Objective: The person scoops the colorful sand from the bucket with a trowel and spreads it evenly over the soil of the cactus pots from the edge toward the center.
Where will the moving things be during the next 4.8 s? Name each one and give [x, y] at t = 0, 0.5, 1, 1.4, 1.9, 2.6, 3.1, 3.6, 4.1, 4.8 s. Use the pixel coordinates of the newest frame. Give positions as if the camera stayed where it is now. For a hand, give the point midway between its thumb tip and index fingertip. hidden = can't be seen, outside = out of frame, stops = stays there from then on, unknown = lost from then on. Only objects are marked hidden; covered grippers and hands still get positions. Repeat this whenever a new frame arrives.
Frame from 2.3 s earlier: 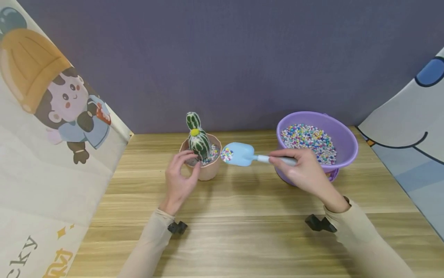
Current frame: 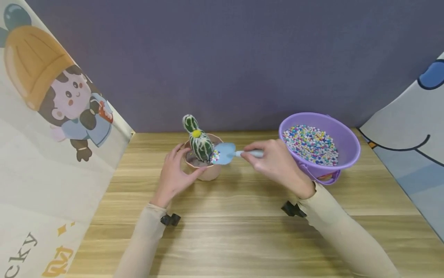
right hand: [244, 154] [244, 154] [244, 153] [245, 152] [246, 153] [247, 153] [246, 153] [241, 155] [244, 155] [246, 142]

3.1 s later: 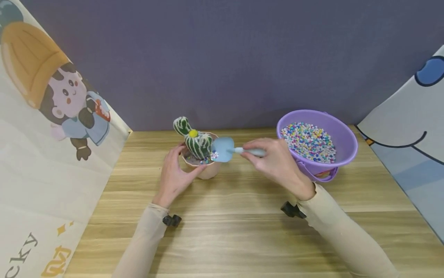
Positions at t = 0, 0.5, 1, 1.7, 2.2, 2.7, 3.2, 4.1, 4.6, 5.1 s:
light blue trowel: [237, 150] [232, 150] [235, 150] [237, 147] [237, 148] [239, 151] [243, 155] [265, 145] [286, 139] [308, 139]
left hand: [197, 156] [197, 156] [197, 156] [198, 157] [197, 156] [200, 157] [202, 158] [220, 156] [237, 156] [256, 154]
right hand: [244, 152] [239, 154] [242, 154] [244, 141] [247, 147] [251, 153] [253, 158] [278, 149] [300, 143] [324, 143]

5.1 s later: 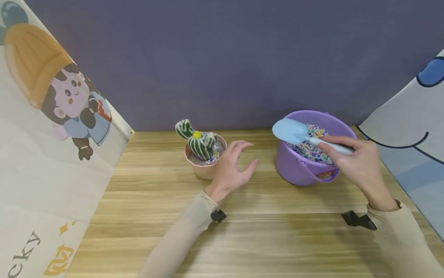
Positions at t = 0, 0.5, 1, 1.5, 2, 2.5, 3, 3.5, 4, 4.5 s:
light blue trowel: [309, 140] [323, 143] [328, 149] [336, 147] [319, 142] [330, 140] [335, 143] [335, 144] [336, 144] [329, 146]
left hand: [258, 154] [274, 151] [288, 146] [293, 147] stops
right hand: [326, 144] [340, 146] [347, 150] [352, 147] [333, 143] [344, 143] [352, 146] [353, 148] [357, 148] [350, 149]

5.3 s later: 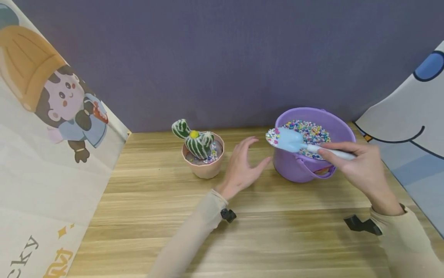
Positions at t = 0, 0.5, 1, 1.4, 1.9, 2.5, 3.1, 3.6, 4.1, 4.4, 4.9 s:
light blue trowel: [306, 147] [296, 149] [282, 151] [273, 152] [261, 155] [246, 160] [238, 158] stops
left hand: [267, 149] [256, 151] [242, 154] [228, 155] [206, 156] [188, 154] [192, 152] [194, 155] [196, 157] stops
right hand: [326, 150] [314, 153] [300, 154] [290, 156] [276, 158] [259, 162] [248, 158] [245, 156] stops

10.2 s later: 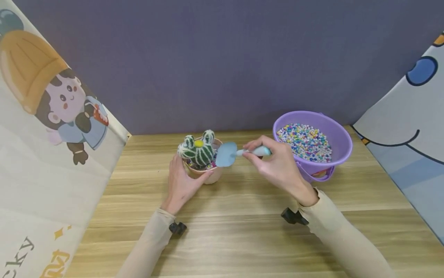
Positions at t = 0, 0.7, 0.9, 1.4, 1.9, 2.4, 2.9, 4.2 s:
light blue trowel: [239, 153] [253, 145] [259, 143] [274, 140] [297, 132] [314, 129] [320, 134] [317, 141]
left hand: [201, 159] [179, 158] [180, 162] [222, 169] [246, 154] [262, 151] [274, 146] unknown
right hand: [249, 155] [271, 144] [279, 141] [300, 138] [329, 128] [349, 126] [349, 129] [339, 136]

